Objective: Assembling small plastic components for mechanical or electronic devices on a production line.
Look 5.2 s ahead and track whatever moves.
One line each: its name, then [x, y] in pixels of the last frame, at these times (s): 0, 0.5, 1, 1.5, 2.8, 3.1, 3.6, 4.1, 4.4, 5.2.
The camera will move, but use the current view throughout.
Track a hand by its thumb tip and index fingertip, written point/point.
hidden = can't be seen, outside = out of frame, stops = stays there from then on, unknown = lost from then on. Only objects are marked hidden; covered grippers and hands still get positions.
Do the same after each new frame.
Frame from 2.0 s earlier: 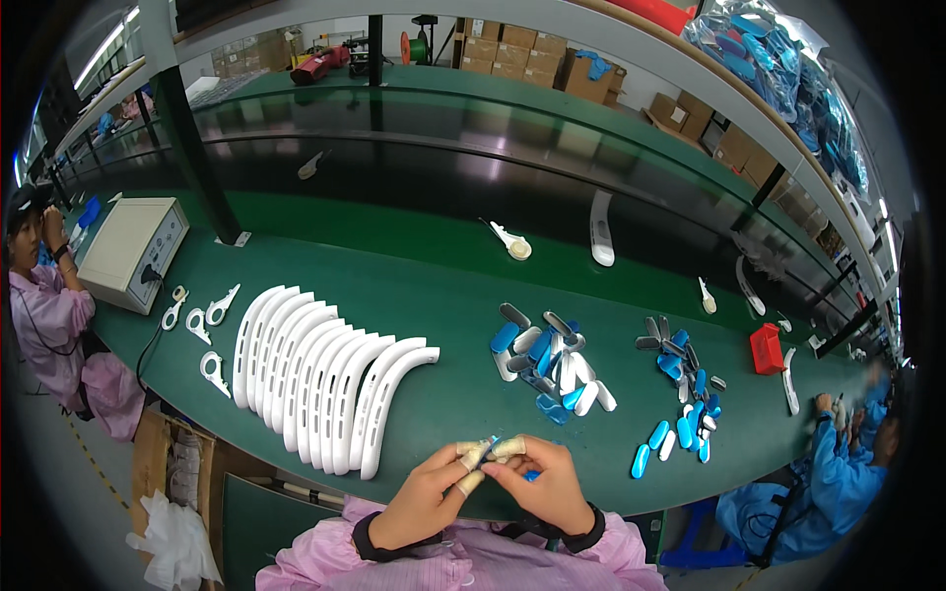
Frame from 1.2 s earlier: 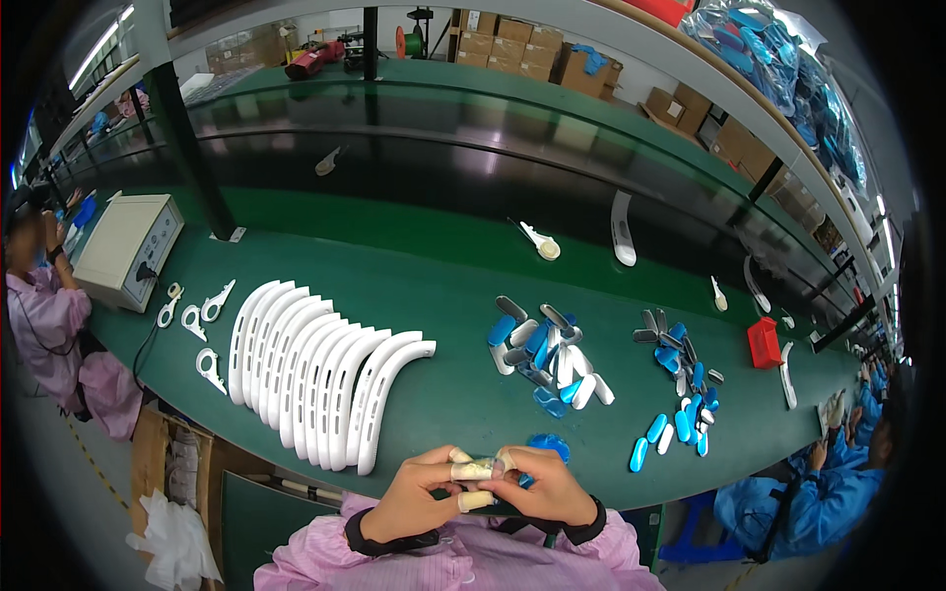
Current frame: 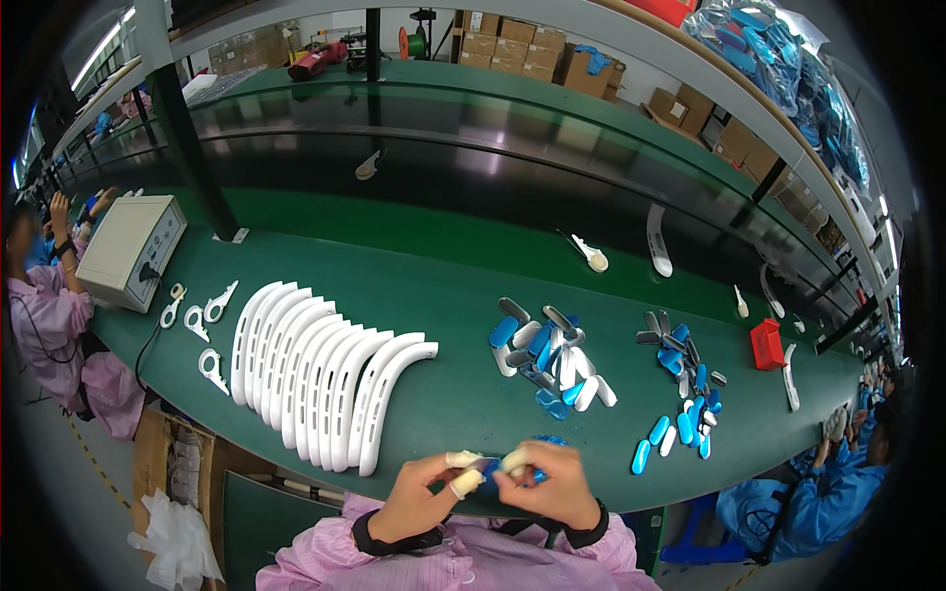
white curved plastic housing: [377, 393] [377, 393] [377, 393] [377, 393] [444, 410] [458, 420] [450, 420] [438, 423] [467, 435] [538, 219]
white curved plastic housing: [359, 389] [359, 389] [359, 389] [359, 389] [359, 389] [359, 389] [359, 389] [359, 389] [359, 389] [386, 384]
small oval cover plate: [485, 470] [490, 458] [507, 472] [505, 463] [478, 442] [463, 452] [462, 453] [459, 452] [478, 460] hidden
blue protective film: [492, 468] [530, 464] hidden hidden hidden hidden hidden hidden hidden hidden
left hand: [475, 482]/[479, 459] [482, 472]/[482, 460] [474, 486]/[481, 475] [477, 478]/[490, 460] [427, 467]/[416, 396] [445, 489]/[443, 408] [457, 478]/[450, 415] [463, 475]/[452, 416] [466, 484]/[456, 429] [387, 429]/[382, 382]
right hand: [507, 471]/[520, 466] [534, 459]/[537, 435] [517, 456]/[509, 456] [520, 462]/[516, 453] [490, 443]/[492, 426] [471, 450]/[473, 434] [472, 448]/[476, 428] [475, 448]/[481, 421] [482, 457]/[492, 412] [546, 287]/[553, 268]

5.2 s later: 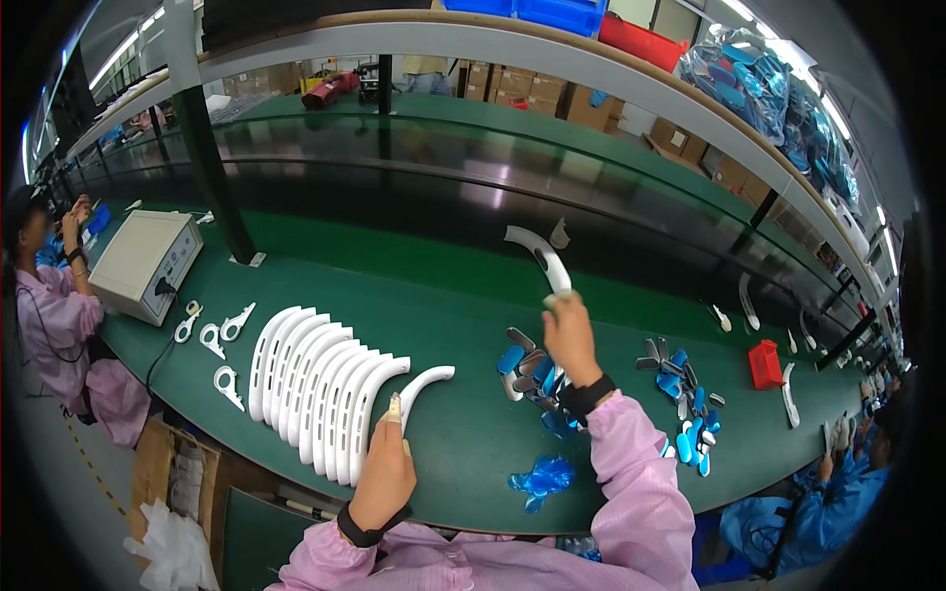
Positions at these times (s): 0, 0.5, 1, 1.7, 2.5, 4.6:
white curved plastic housing: [404, 405] [396, 410] [396, 410] [396, 410] [396, 410] [488, 432]
small oval cover plate: hidden [492, 383] [496, 461] [482, 462] [506, 464] [502, 456]
blue protective film: hidden hidden [501, 455] [542, 473] hidden hidden
left hand: [401, 449]/[397, 405] [461, 467]/[446, 418] [492, 504]/[494, 462] [478, 474]/[471, 461] [478, 470]/[479, 472] [457, 484]/[453, 423]
right hand: [550, 317]/[556, 300] [495, 390]/[499, 385] [489, 479]/[499, 476] [544, 478]/[551, 469] [524, 468]/[519, 463] [517, 453]/[517, 437]

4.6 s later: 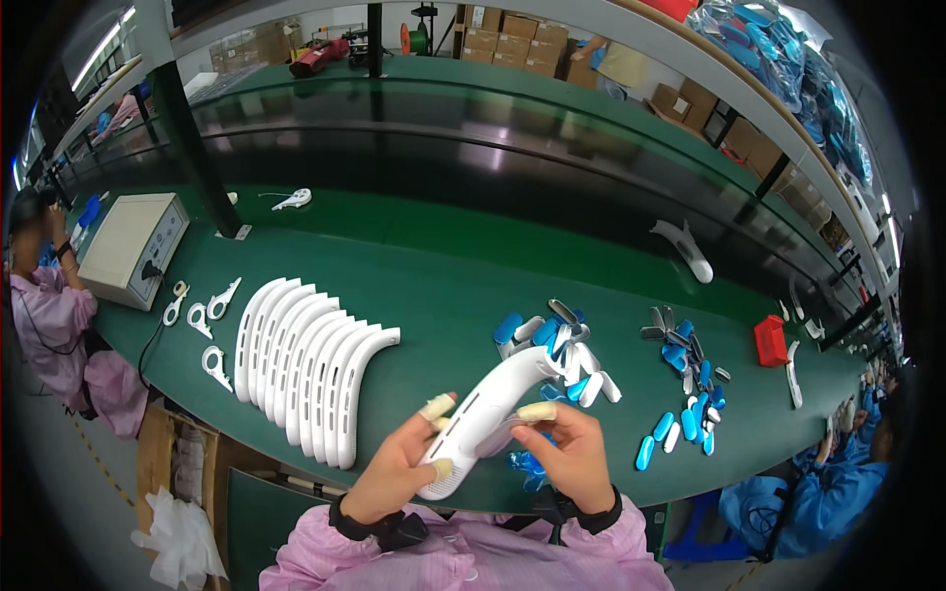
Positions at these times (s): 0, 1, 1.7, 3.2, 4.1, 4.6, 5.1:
white curved plastic housing: [483, 411] [490, 422] [731, 263] stops
white curved plastic housing: [350, 387] [350, 387] [350, 387] [350, 387] [350, 387] [354, 384] [409, 390]
small oval cover plate: hidden hidden hidden [467, 453] [512, 454] [535, 458] [544, 438]
left hand: [450, 467]/[447, 399] [478, 473]/[468, 418] [396, 433]/[390, 403] [464, 464]/[469, 446] [455, 471]/[452, 466] [363, 440]/[353, 398] [401, 439]/[385, 379]
right hand: [515, 433]/[515, 416] [501, 444]/[506, 408] [523, 332]/[514, 311] [548, 449]/[559, 444] [524, 441]/[511, 444] [549, 452]/[548, 455] [567, 428]/[559, 433]

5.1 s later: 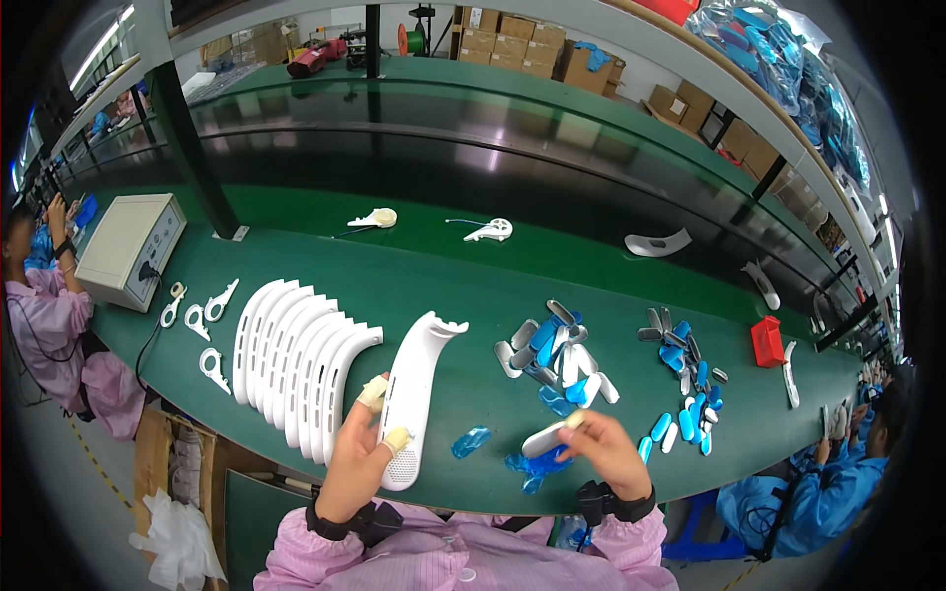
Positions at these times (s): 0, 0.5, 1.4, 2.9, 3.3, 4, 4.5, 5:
white curved plastic housing: [411, 392] [479, 418] [490, 426] [590, 217] stops
white curved plastic housing: [334, 384] [334, 384] [334, 384] [352, 389] [371, 388] stops
white curved plastic housing: [321, 381] [321, 381] [321, 381] [338, 385] [358, 388] stops
row of nested white housings: [282, 358] [282, 358] [282, 358] [298, 364] [314, 365] stops
small oval cover plate: [544, 439] [515, 452] [486, 459] [571, 219] [571, 219] [571, 219] hidden hidden
small oval cover plate: hidden hidden hidden [504, 351] [479, 408] [477, 449] [452, 447] [475, 453]
blue protective film: hidden hidden hidden hidden [479, 408] [478, 445] [552, 418] hidden
left hand: [402, 440]/[386, 381] [459, 469]/[458, 409] [475, 478]/[468, 419] [254, 378]/[258, 356] [376, 438]/[368, 389] [479, 474]/[473, 436] [458, 463]/[466, 446] [474, 469]/[480, 454]
right hand: [566, 429]/[559, 435] [535, 450]/[535, 436] [494, 451]/[499, 430] [503, 361]/[517, 356] [486, 402]/[480, 403] [476, 473]/[486, 459] [543, 439]/[551, 434] [488, 467]/[488, 445]

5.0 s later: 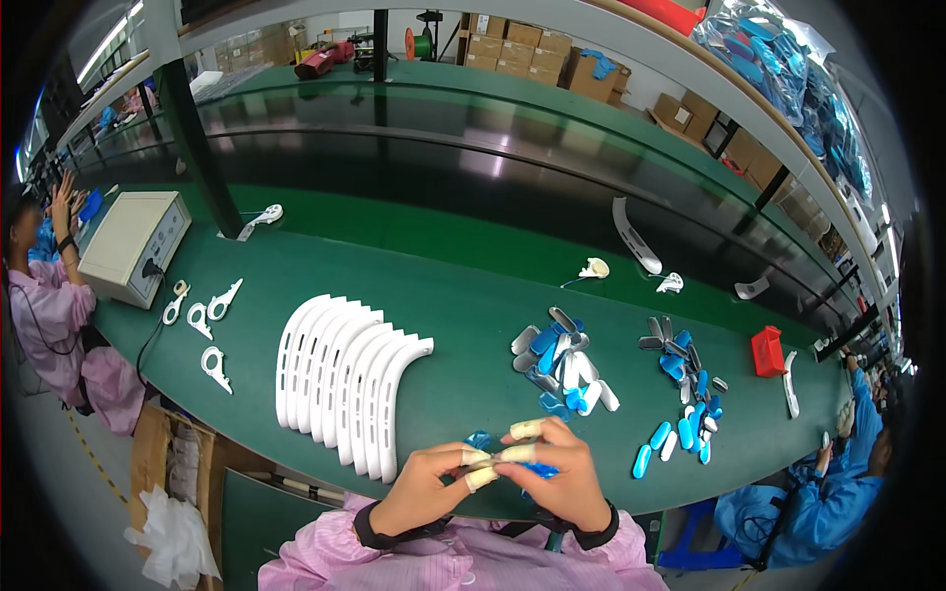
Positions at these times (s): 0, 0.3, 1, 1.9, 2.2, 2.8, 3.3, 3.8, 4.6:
white curved plastic housing: [389, 397] [389, 397] [389, 397] [461, 415] [463, 420] [469, 416] [473, 411] [468, 409] [459, 403]
small oval cover plate: [489, 461] [494, 473] [524, 433] [465, 447] [465, 449] [471, 441] hidden hidden hidden
left hand: [487, 476]/[493, 462] [477, 500]/[478, 488] [423, 446]/[424, 401] [446, 484]/[446, 413] [460, 471]/[450, 419] [463, 469]/[449, 416] [454, 463]/[444, 420] [447, 458]/[444, 428] [444, 458]/[446, 424]
right hand: [503, 474]/[503, 453] [513, 459]/[507, 451] [546, 422]/[536, 420] [481, 440]/[485, 428] [482, 440]/[502, 406] [502, 428]/[500, 411] [485, 452]/[478, 441] stops

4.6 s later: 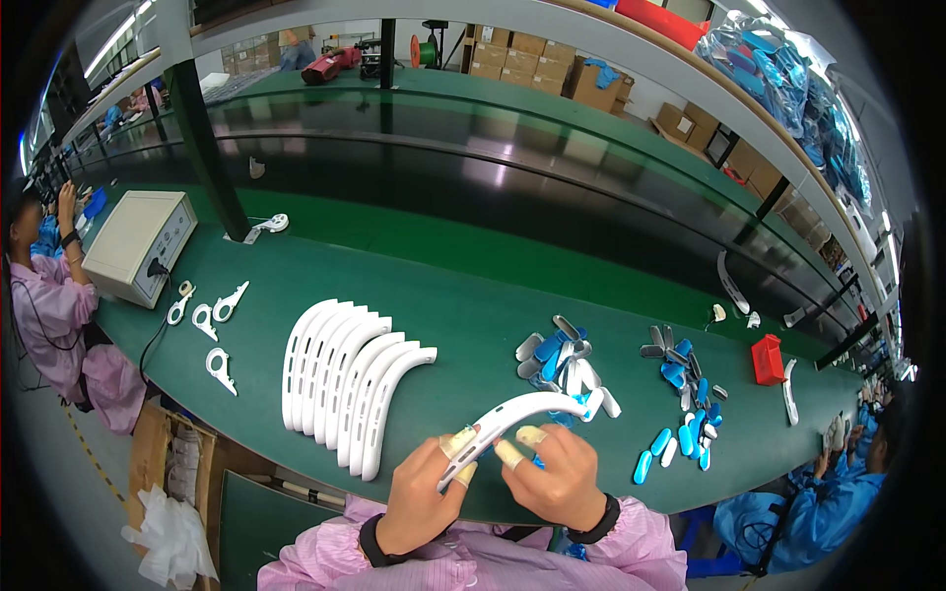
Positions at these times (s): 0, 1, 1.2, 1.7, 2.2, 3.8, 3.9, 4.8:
white curved plastic housing: [500, 418] [546, 223] stops
white curved plastic housing: [380, 403] [380, 403] [380, 403] [380, 403] [380, 403] [380, 403] [380, 403] [453, 411]
small oval cover plate: hidden hidden hidden [484, 408] [480, 449] [522, 430] [524, 430] [471, 434]
left hand: [468, 468]/[471, 435] [441, 457]/[453, 438] [445, 460]/[451, 433] [470, 460]/[462, 416] [476, 477]/[480, 439] [470, 477]/[475, 428] [467, 475]/[472, 420] [426, 473]/[397, 386]
right hand: [511, 462]/[500, 449] [526, 328]/[528, 316] [525, 360]/[521, 349] [489, 413]/[489, 404] [479, 469]/[491, 464] [541, 420]/[531, 421] [543, 420]/[533, 422] [491, 427]/[488, 414]

